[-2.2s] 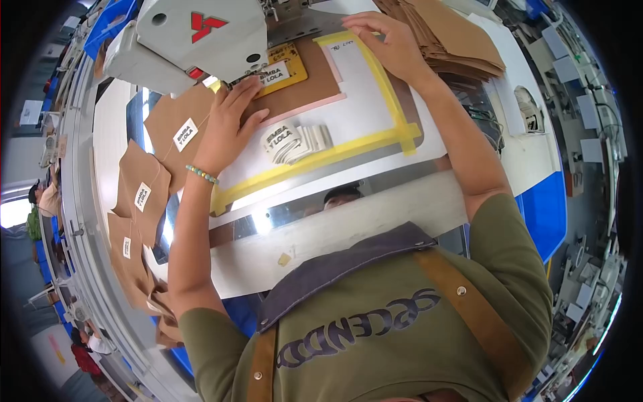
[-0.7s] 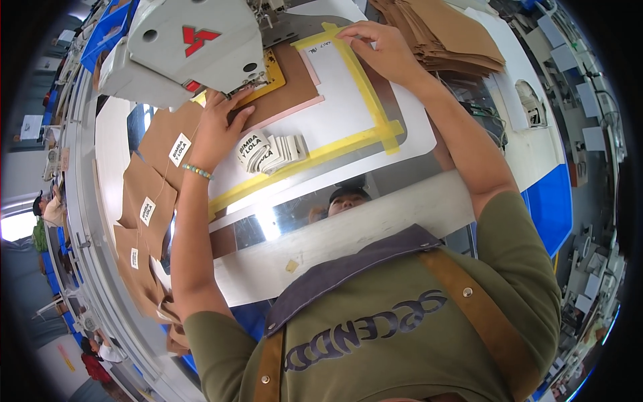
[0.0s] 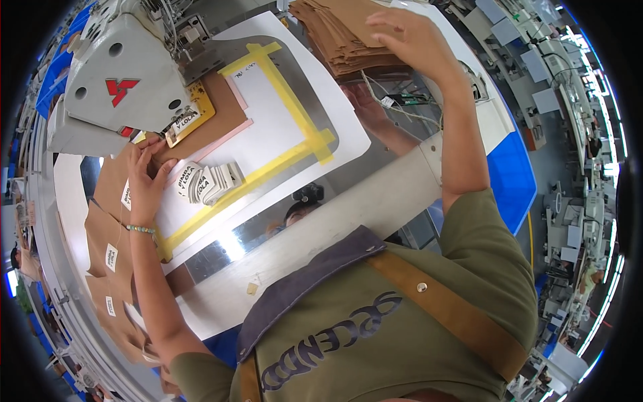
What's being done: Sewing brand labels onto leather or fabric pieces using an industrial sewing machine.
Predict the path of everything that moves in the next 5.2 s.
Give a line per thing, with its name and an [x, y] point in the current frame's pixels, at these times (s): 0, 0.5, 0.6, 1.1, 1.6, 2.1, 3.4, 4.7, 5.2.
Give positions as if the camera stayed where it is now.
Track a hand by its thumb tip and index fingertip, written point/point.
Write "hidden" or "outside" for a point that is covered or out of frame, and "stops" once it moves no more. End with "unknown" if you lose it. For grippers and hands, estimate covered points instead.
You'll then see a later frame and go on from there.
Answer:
brown fabric piece: [211, 121] [212, 120] [206, 136] [131, 179] stops
brown fabric piece: hidden [366, 18] [365, 19] [356, 18] [261, 79] [218, 103] [205, 139] [191, 155] [191, 155]
brown fabric piece: [119, 189] [119, 189] [122, 188] [97, 248] [117, 236] stops
white brand label: hidden hidden hidden hidden hidden hidden hidden [247, 175] [233, 152]
left hand: [170, 163]/[163, 143] [178, 165]/[181, 158] [165, 179]/[169, 170] [119, 219]/[113, 205] [251, 212]/[234, 165] [205, 186]/[197, 167] [206, 198]/[197, 171] [245, 199]/[242, 165] [240, 199]/[230, 166]
right hand: [376, 32]/[370, 22] [384, 39]/[380, 32] [386, 39]/[382, 32] [377, 9]/outside [268, 131]/[255, 130] [207, 156]/[201, 151] [300, 135]/[272, 112] [281, 195]/[263, 194] [246, 149]/[236, 144]

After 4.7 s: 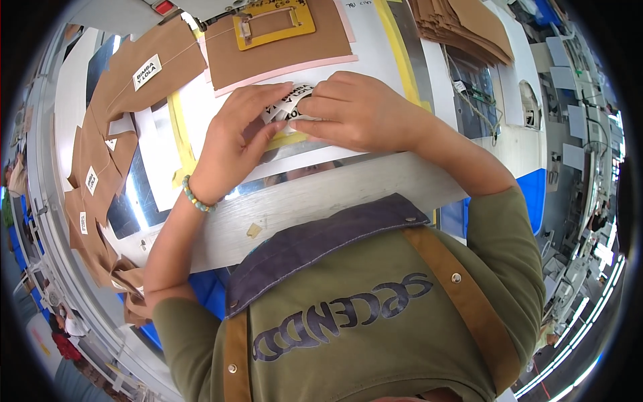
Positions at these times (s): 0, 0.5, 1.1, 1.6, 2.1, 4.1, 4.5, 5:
brown fabric piece: [279, 52] [279, 52] [279, 52] [279, 52] [279, 52] [279, 52] [279, 52] [269, 39]
white brand label: [294, 100] [291, 68] [262, 26] [266, 24] [274, 23] [267, 16] [266, 13] [253, 22]
white brand label: hidden [302, 77] [294, 60] stops
left hand: [278, 127]/[291, 88] [274, 125]/[275, 84] [255, 91]/[259, 62] [295, 118]/[297, 76] [264, 66]/[261, 30] unknown
right hand: [322, 135]/[304, 128] [305, 70]/[294, 62] [280, 37]/[268, 33] [292, 32]/[279, 22] [310, 28]/[297, 17] [294, 24]/[261, 21] [336, 12]/outside outside

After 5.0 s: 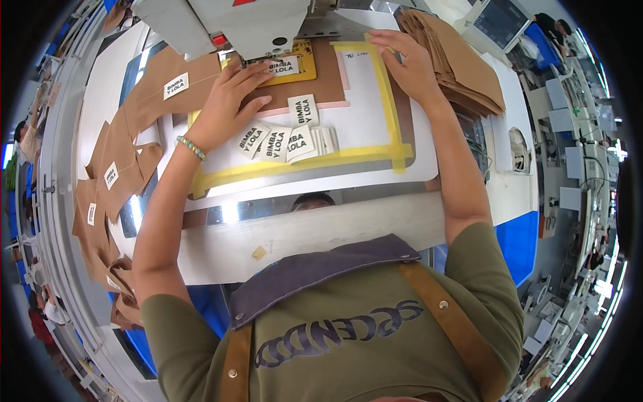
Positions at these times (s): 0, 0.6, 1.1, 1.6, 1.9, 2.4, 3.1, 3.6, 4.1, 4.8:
brown fabric piece: [176, 85] [176, 85] [176, 85] [176, 85] [176, 85] [176, 85] [158, 94] [126, 120] [132, 117] [132, 117]
brown fabric piece: [296, 85] [286, 88] [287, 88] [285, 89] [272, 88] [279, 86] [209, 88] [173, 101] [179, 98] [179, 98]
brown fabric piece: hidden hidden hidden hidden hidden hidden hidden [450, 42] [437, 30] [355, 61]
white brand label: [282, 66] [270, 73] [269, 72] [266, 69] [266, 69] [281, 69] [202, 90] [169, 102] [177, 99] [177, 99]
white brand label: [302, 110] [302, 110] [302, 110] [302, 110] [286, 112] [288, 115] [317, 145] stops
left hand: [260, 99]/[269, 74] [264, 100]/[274, 80] [261, 97]/[274, 77] [245, 98]/[244, 69] [224, 110]/[228, 75] [229, 97]/[240, 80] [159, 126]/[168, 110] [130, 142]/[132, 125] [267, 119]/[272, 99] [300, 106]/[311, 97]
right hand: [381, 50]/[370, 40] [379, 50]/[368, 42] [378, 52]/[369, 44] [360, 73]/[347, 61] [316, 114]/[291, 107] [312, 112]/[297, 107] [394, 100]/[399, 88] [474, 70]/[475, 62] [435, 44]/[433, 38] [353, 109]/[353, 97]

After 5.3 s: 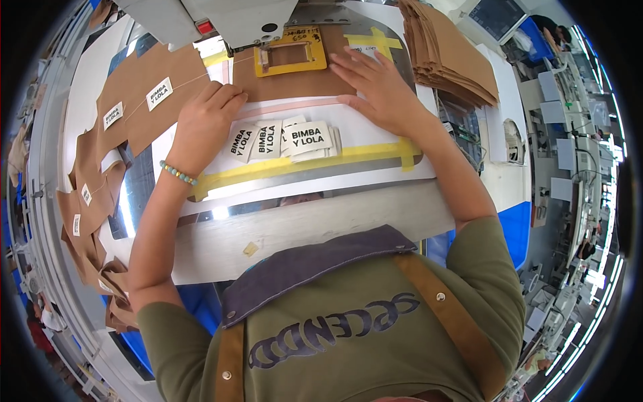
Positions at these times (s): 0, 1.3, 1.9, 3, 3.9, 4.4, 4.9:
white brand label: [307, 137] [307, 137] [307, 137] [285, 57] [281, 61] [283, 62] [279, 55]
left hand: [228, 111]/[242, 93] [233, 135]/[238, 104] [237, 153]/[237, 117] [249, 120]/[259, 88] [263, 95]/[267, 65] [252, 99]/[251, 70] [339, 367]/[345, 350]
right hand: [343, 98]/[337, 64] [358, 123]/[347, 86] [355, 132]/[342, 105] [308, 61]/[302, 54] [296, 83]/[290, 66] [293, 84]/[284, 68] [289, 83]/[279, 64]

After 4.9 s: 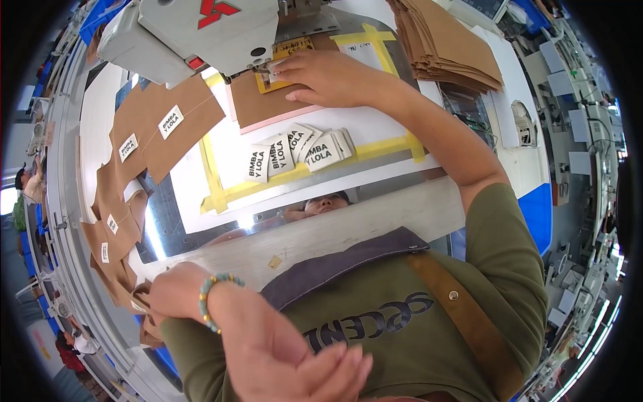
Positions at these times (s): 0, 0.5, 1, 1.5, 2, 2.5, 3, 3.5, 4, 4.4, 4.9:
brown fabric piece: [128, 147] [128, 147] [128, 147] [128, 147] [128, 147] [128, 147] [128, 147] [128, 147] [128, 147] [113, 150] [129, 153]
brown fabric piece: [173, 121] [173, 121] [173, 121] [173, 121] [173, 121] [173, 121] [173, 121] [173, 121] [173, 121] [187, 115] [195, 105]
brown fabric piece: [276, 98] [276, 98] [276, 98] [296, 95] [301, 94] [293, 83] [285, 85] [293, 85] [303, 82] hidden hidden
brown fabric piece: hidden hidden hidden hidden hidden hidden hidden [452, 34] [444, 31] [453, 32] [436, 4]
white brand label: [171, 122] [171, 122] [171, 122] [171, 122] [171, 122] [171, 122] [171, 122] [171, 122] [171, 122] [184, 118] [189, 107]
white brand label: [277, 71] [280, 64] [282, 62] [263, 80] [262, 82] [255, 74] [258, 75] [258, 75] [272, 76] hidden hidden
left hand: [357, 368]/[362, 353] [274, 160]/[282, 131] [247, 109]/[250, 81] [255, 109]/[265, 86] [257, 108]/[267, 85] [252, 95]/[263, 74] [225, 112]/[219, 90] [226, 124]/[221, 92] [232, 107]/[228, 104] [160, 150]/[157, 152] [180, 131]/[171, 108]
right hand: [292, 97]/[280, 80] [294, 90]/[282, 68] [367, 40]/[361, 28] [377, 36]/[370, 28] [379, 34]/[372, 27] [383, 73]/[362, 60] [511, 335]/[489, 352] [460, 64]/[460, 53] [451, 59]/[449, 56] [455, 57]/[451, 53] [420, 31]/[417, 23]

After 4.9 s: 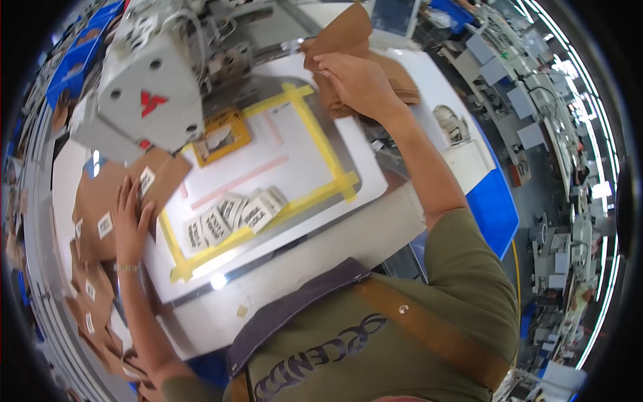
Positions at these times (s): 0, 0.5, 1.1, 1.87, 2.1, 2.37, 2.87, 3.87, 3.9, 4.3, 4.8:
brown fabric piece: [151, 179] [137, 176] stops
brown fabric piece: [340, 42] [274, 112] [259, 122] [227, 162] [227, 163] [227, 164] [226, 166] [212, 174] stops
white brand label: hidden [230, 207] [230, 207] [230, 207] [230, 207] [230, 207] [230, 207] [229, 207] [229, 207] [227, 153] [218, 144]
left hand: [142, 203]/[131, 182] [188, 206]/[180, 183] [223, 211]/[222, 185] [199, 218]/[194, 185] [196, 220]/[193, 187] [197, 222]/[196, 192] [196, 220]/[194, 189] [218, 239]/[210, 205] [220, 241]/[212, 206] [244, 241]/[235, 203] [227, 188]/[216, 154]
right hand: [329, 73]/[326, 67] [259, 162]/[248, 162] [250, 176]/[241, 175] [300, 161]/[281, 138] [297, 169]/[277, 142] [296, 174]/[276, 145] [297, 177]/[275, 150] [250, 200]/[240, 194] [246, 202]/[240, 197] [252, 150]/[249, 145] [241, 147]/[237, 142]

